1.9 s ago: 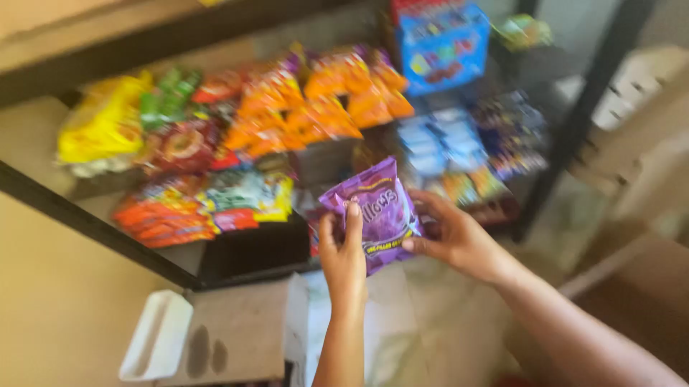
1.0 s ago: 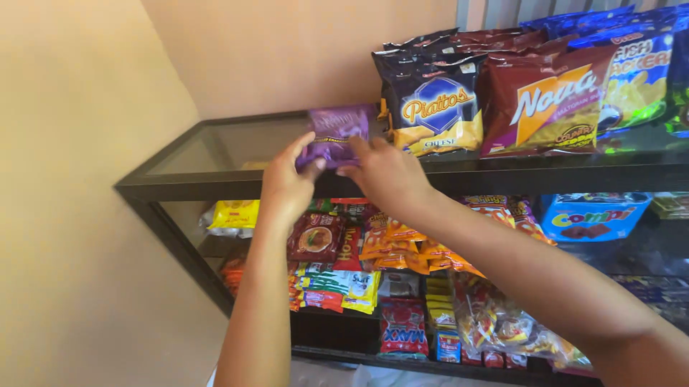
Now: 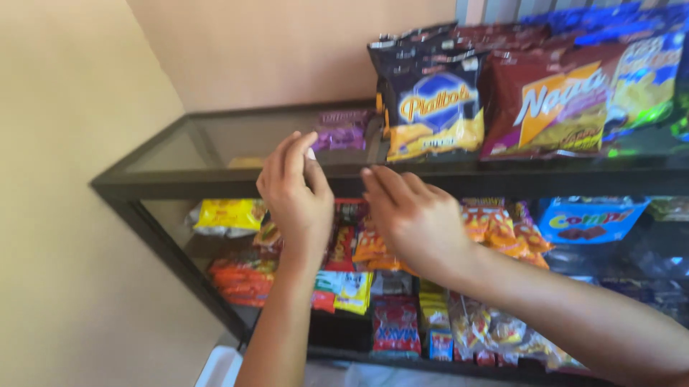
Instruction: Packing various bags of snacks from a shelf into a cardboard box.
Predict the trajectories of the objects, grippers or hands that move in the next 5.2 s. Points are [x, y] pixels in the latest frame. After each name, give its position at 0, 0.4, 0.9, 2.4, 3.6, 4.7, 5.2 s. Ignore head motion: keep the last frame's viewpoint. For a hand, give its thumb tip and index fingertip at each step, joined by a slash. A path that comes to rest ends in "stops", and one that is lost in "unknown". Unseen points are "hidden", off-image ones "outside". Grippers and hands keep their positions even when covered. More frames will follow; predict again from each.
purple Pillows snack bag: hidden hidden outside outside [622, 336] [303, 112] [306, 106]
left hand: [312, 158]/[311, 136] [411, 238]/[418, 223] outside outside [593, 371]/[551, 334] [295, 115]/[281, 96] [306, 122]/[286, 96]
right hand: [373, 201]/[370, 173] [459, 280]/[452, 253] outside outside outside/[672, 366] [333, 96]/[335, 87] [334, 97]/[330, 75]

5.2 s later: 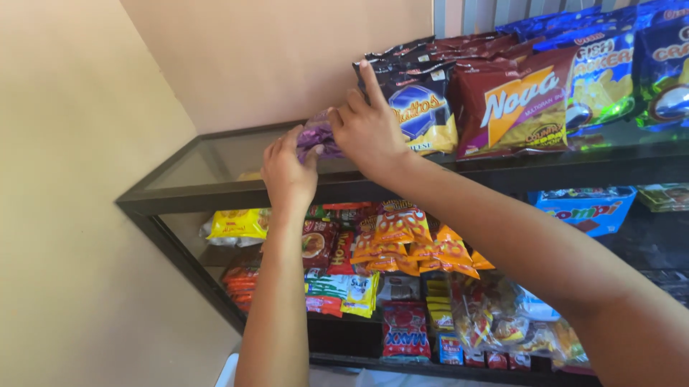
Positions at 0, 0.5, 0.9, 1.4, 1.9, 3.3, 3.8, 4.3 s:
purple Pillows snack bag: [320, 138] [336, 134] stops
purple Pillows snack bag: outside outside outside outside outside [572, 360] [424, 219] [340, 159]
left hand: [319, 151]/[300, 128] [356, 163]/[348, 156] [589, 281]/[578, 278] outside outside [555, 368]/[533, 341] [407, 253]/[372, 227] [309, 170]/[299, 162]
right hand: [345, 128]/[340, 109] [396, 180]/[395, 158] [594, 313]/[592, 293] outside outside [607, 375]/[621, 351] [454, 276]/[456, 244] [365, 191]/[359, 158]

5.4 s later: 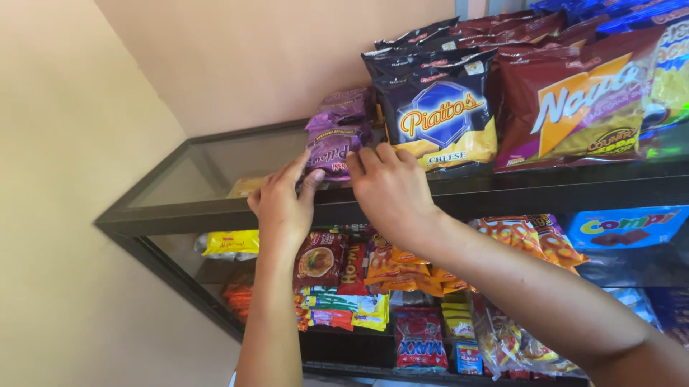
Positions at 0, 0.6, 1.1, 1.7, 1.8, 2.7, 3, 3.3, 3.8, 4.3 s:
purple Pillows snack bag: hidden hidden hidden outside outside outside outside outside outside [477, 357]
left hand: [321, 175]/[307, 151] [324, 194]/[307, 167] [438, 254]/[444, 232] outside outside outside outside outside outside outside/[418, 343]
right hand: [365, 181]/[356, 156] [357, 201]/[350, 165] [478, 275]/[467, 254] outside outside outside outside outside outside/[665, 369] outside/[532, 359]

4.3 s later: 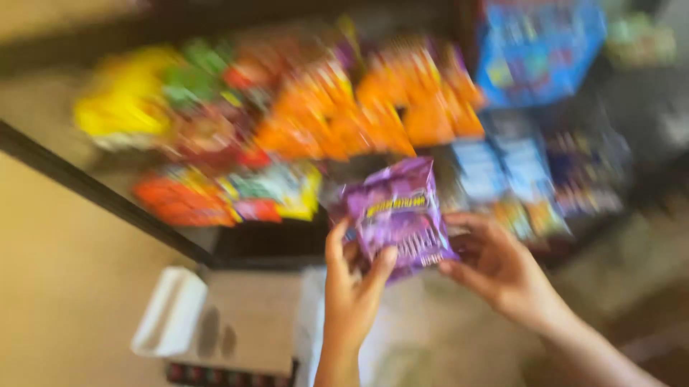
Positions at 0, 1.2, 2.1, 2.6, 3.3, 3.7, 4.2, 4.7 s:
purple Pillows snack bag: [396, 218] [182, 21] outside stops
purple Pillows snack bag: outside outside outside outside outside [589, 334] [595, 282] [498, 220]
left hand: [387, 252]/[351, 219] outside/[144, 10] [346, 138]/[334, 121] [583, 281]/[591, 261] [574, 378]/[570, 354] [587, 333]/[556, 292] [578, 273]/[553, 251] [497, 247]/[480, 229]
right hand: [448, 269]/[447, 219] [219, 59]/[179, 21] [415, 165]/[398, 142] [601, 293]/[609, 274] [550, 373]/[550, 370] [605, 347]/[610, 342] [635, 311]/[635, 303] [525, 253]/[535, 260]

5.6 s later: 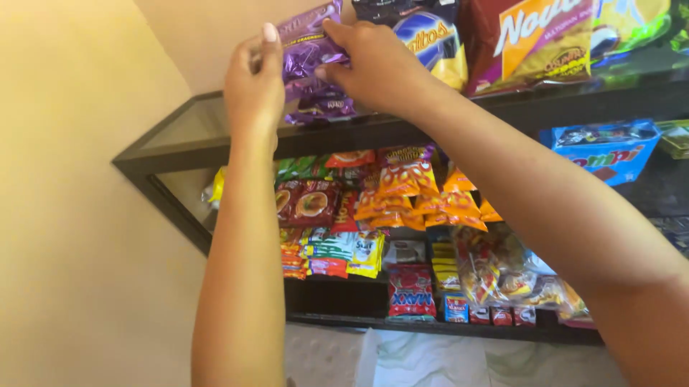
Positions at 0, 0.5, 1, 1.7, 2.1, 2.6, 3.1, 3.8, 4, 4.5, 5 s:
purple Pillows snack bag: [309, 47] [303, 68] [291, 71] hidden hidden hidden hidden hidden hidden hidden hidden
light blue snack multipack: [522, 222] [522, 222] [522, 222] [522, 222] [522, 222] [522, 222] [522, 222] [522, 222] [536, 218] [534, 229] [607, 324]
left hand: [273, 34]/[271, 46] [285, 48]/[284, 59] [253, 73]/[238, 63] [501, 290]/[499, 274] outside outside outside [520, 292]/[506, 276] [496, 214]/[465, 200] [502, 221]/[483, 209] [547, 279]/[522, 243]
right hand: [317, 78]/[321, 23] [310, 80]/[322, 37] unknown

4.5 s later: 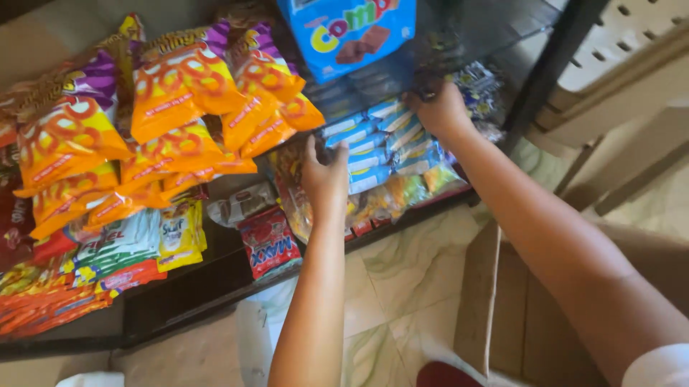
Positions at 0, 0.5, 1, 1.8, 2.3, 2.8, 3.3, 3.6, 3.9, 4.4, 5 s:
light blue snack multipack: [379, 145] [465, 246] [546, 259] [506, 250] [515, 257] [514, 246] [514, 246] [514, 246] [514, 246] [514, 246] hidden
light blue snack multipack: [361, 95] [361, 95] [361, 95] [361, 95] [361, 95] [361, 95] [366, 85] [374, 84] [413, 117] [508, 205] [504, 240]
left hand: [349, 143]/[327, 134] [409, 201]/[374, 168] [496, 226]/[467, 209] [486, 254]/[475, 226] [504, 263]/[489, 241] [438, 193]/[433, 180] [335, 89]/[319, 83] [341, 96]/[321, 89] [381, 146]/[360, 131] [472, 221]/[456, 204] [478, 251]/[468, 237]
right hand: [408, 100]/[414, 86] [491, 234]/[481, 185] [580, 235]/[578, 231] [522, 258]/[535, 249] [510, 262]/[523, 259] [487, 187]/[485, 184] [396, 70]/[405, 61] [401, 76]/[409, 83] [457, 127]/[468, 114] [551, 226]/[561, 217] [530, 254]/[543, 249]

